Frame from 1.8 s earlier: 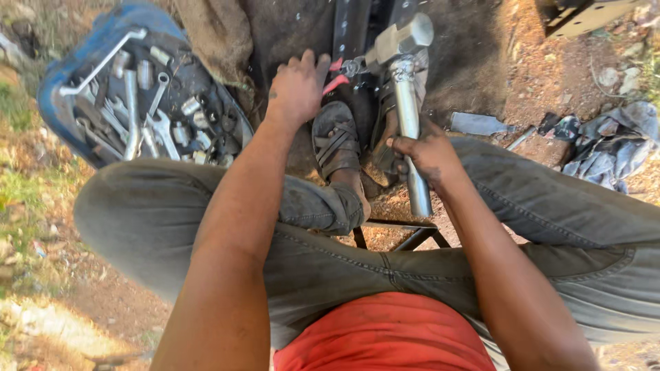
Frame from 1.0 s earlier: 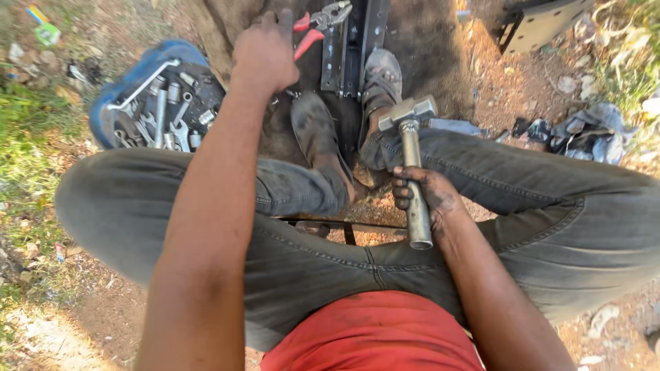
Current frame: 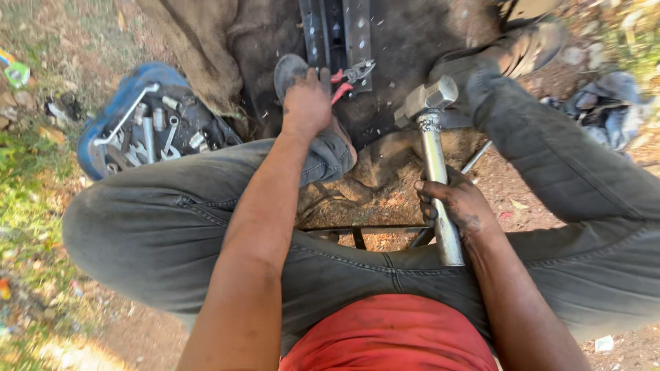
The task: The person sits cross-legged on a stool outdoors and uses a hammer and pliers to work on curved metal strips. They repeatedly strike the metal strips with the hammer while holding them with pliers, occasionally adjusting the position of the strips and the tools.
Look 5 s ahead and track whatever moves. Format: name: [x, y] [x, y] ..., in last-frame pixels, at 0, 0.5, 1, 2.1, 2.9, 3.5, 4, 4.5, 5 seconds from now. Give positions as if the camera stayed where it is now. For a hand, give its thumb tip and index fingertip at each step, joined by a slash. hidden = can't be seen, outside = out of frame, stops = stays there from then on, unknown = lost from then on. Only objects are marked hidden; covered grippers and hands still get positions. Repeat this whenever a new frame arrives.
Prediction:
steel hammer with pipe handle: [434, 155] [427, 152] [453, 111] [420, 152] [423, 137] [437, 87] [389, 74] [431, 70] [457, 44]
red-handled pliers gripping a punch: [348, 78] [347, 72] [349, 74] [340, 44] [339, 48] stops
left hand: [323, 96]/[320, 69] [321, 104]/[317, 67] [322, 99]/[322, 74] [315, 79]/[313, 46] [312, 79]/[312, 43] [312, 83]/[310, 46] [315, 80]/[313, 46] stops
right hand: [418, 185]/[423, 178] [412, 182]/[417, 177] [429, 168]/[441, 143] [403, 174]/[409, 174] [404, 166]/[414, 155] [407, 135]/[421, 122] [376, 111]/[399, 78] [407, 108]/[420, 83] [407, 96]/[427, 75]

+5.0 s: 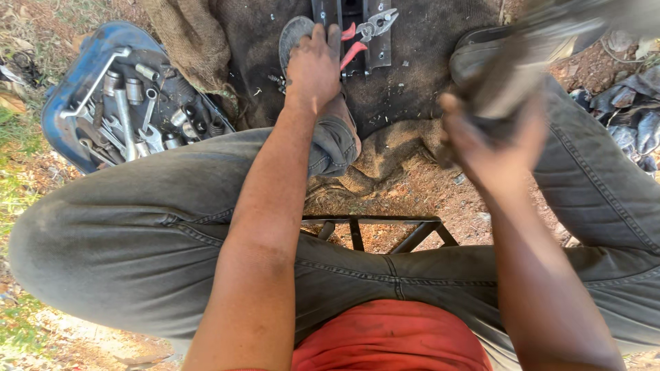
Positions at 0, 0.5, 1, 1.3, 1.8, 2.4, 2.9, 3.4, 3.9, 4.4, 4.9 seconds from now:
steel hammer with pipe handle: [521, 57] [460, 86] [439, 106] [429, 131] [391, 229] [409, 199] [437, 200] [418, 186] [416, 190] [411, 187] [478, 111]
red-handled pliers gripping a punch: [363, 33] [363, 12] outside outside outside [323, 24] [315, 30] [322, 36] [319, 38] [318, 37] [323, 42]
left hand: [328, 64]/[328, 32] [331, 52]/[330, 12] [316, 44]/[309, 8] [308, 54]/[295, 0] [314, 49]/outside [299, 84]/[280, 31] [303, 80]/[279, 51] [304, 85]/[288, 45] [293, 76]/[284, 45] [295, 81]/[283, 46] [296, 79]/[289, 42]
right hand: [451, 109]/[478, 88] [436, 123]/[440, 124] [421, 132]/[426, 133] [411, 144]/[406, 147] [388, 231]/[383, 232] [393, 222]/[400, 228] [430, 226]/[421, 219] [408, 217]/[410, 228] [406, 220]/[411, 230] [399, 221]/[404, 222] [478, 210]/[456, 156]

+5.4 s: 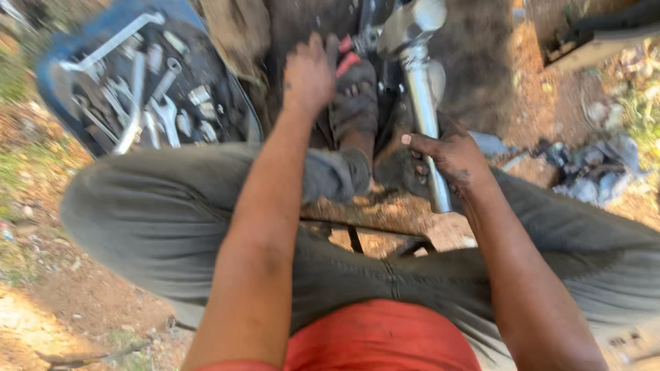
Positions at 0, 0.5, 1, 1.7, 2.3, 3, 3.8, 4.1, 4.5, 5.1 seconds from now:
steel hammer with pipe handle: [421, 88] [478, 70] [454, 147] [444, 147] [491, 51] [490, 144] [486, 143] [488, 139] [493, 136] [652, 130]
red-handled pliers gripping a punch: [355, 48] [355, 51] [354, 25] [352, 26] [352, 30] [391, 15] [424, 21] stops
left hand: [327, 70]/[327, 37] [321, 74]/[325, 45] [327, 66]/[323, 24] [325, 62]/[321, 22] [321, 61]/[322, 28] [353, 51]/[358, 3] [381, 45]/[397, 8] stops
right hand: [407, 139]/[415, 132] [409, 119]/[435, 101] [437, 175]/[438, 175] [424, 180]/[430, 181] [418, 105]/[451, 79] [467, 183]/[466, 178] [462, 180]/[464, 186] [462, 177]/[463, 180] [467, 178]/[474, 177] [559, 181]/[588, 158]

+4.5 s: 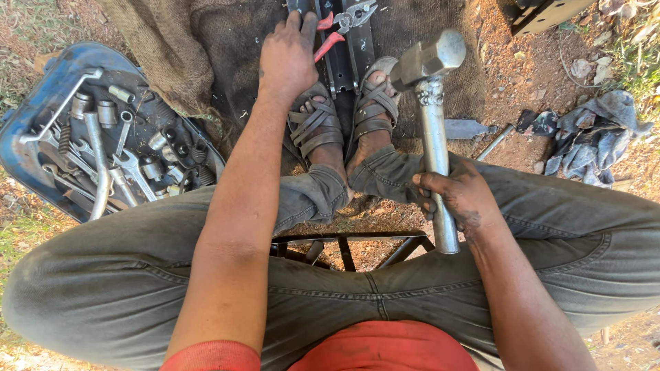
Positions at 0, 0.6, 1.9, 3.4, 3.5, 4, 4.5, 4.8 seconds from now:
steel hammer with pipe handle: [434, 129] [561, 113] [437, 82] [433, 86] [437, 87] [437, 87] [438, 102] [439, 102]
red-handled pliers gripping a punch: [340, 24] [342, 25] [339, 1] [235, 44] [252, 57] [318, 10] outside outside
left hand: [304, 56]/[309, 20] [304, 57]/[311, 19] [310, 35]/outside [234, 111]/[205, 80] [245, 117]/[221, 83] [289, 67]/[279, 13] [305, 29]/outside [301, 29]/outside
right hand: [417, 178]/[426, 175] [483, 183]/[508, 152] [416, 125]/[423, 119] [438, 127]/[449, 111] [440, 124]/[450, 107] [436, 124]/[453, 104] [430, 122]/[449, 107] [430, 120]/[449, 110]

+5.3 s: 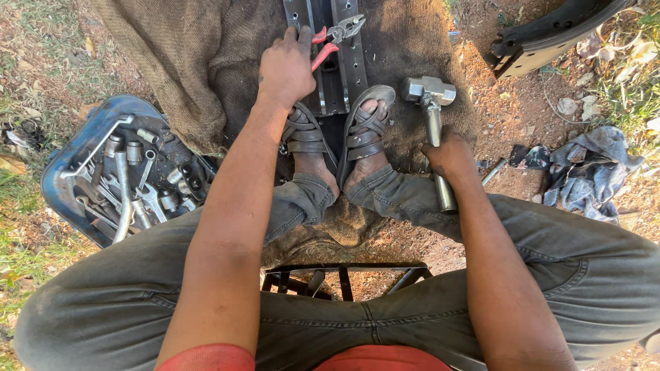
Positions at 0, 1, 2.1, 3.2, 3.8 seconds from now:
steel hammer with pipe handle: [434, 129] [403, 61] [405, 90] [353, 57] [399, 88]
red-handled pliers gripping a punch: [334, 36] [344, 36] [308, 35] [305, 32] [265, 31]
left hand: [303, 71]/[302, 31] [312, 64]/[312, 34] [289, 74]/[280, 41] [287, 60]/[277, 34] [253, 76]/[235, 32]
right hand: [424, 145]/[443, 133] [392, 81]/[392, 93] [389, 136]/[399, 121] [341, 90]/[356, 68] [387, 135]/[394, 122]

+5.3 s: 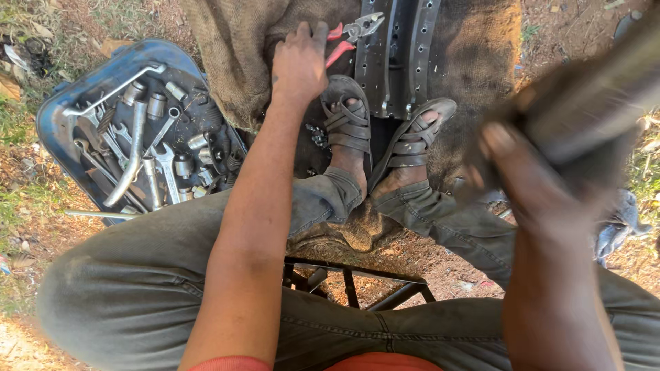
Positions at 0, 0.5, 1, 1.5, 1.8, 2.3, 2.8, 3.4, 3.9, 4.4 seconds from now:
steel hammer with pipe handle: [588, 108] [470, 95] [501, 134] [494, 113] [506, 104] [510, 145] stops
red-handled pliers gripping a punch: [350, 34] [343, 23] [270, 57] outside outside outside outside outside outside outside
square brake lining plate with holes: hidden hidden [410, 138] [410, 138] [410, 138] [410, 138] [379, 105] [349, 169] [358, 194] [346, 222]
left hand: [315, 64]/[319, 28] [313, 63]/[306, 16] [284, 99]/[276, 89] [81, 133]/[50, 96] outside [227, 46]/outside [272, 17]/outside [294, 2]/outside [286, 16]/outside [283, 29]/outside
right hand: [505, 141]/[531, 113] [455, 141]/[457, 137] [524, 194]/[534, 162] [479, 163]/[486, 140] [486, 162]/[492, 133] [418, 153]/[416, 138] [390, 91]/[383, 87] [374, 177]/[373, 177] [374, 207]/[372, 203] [367, 216]/[359, 217]

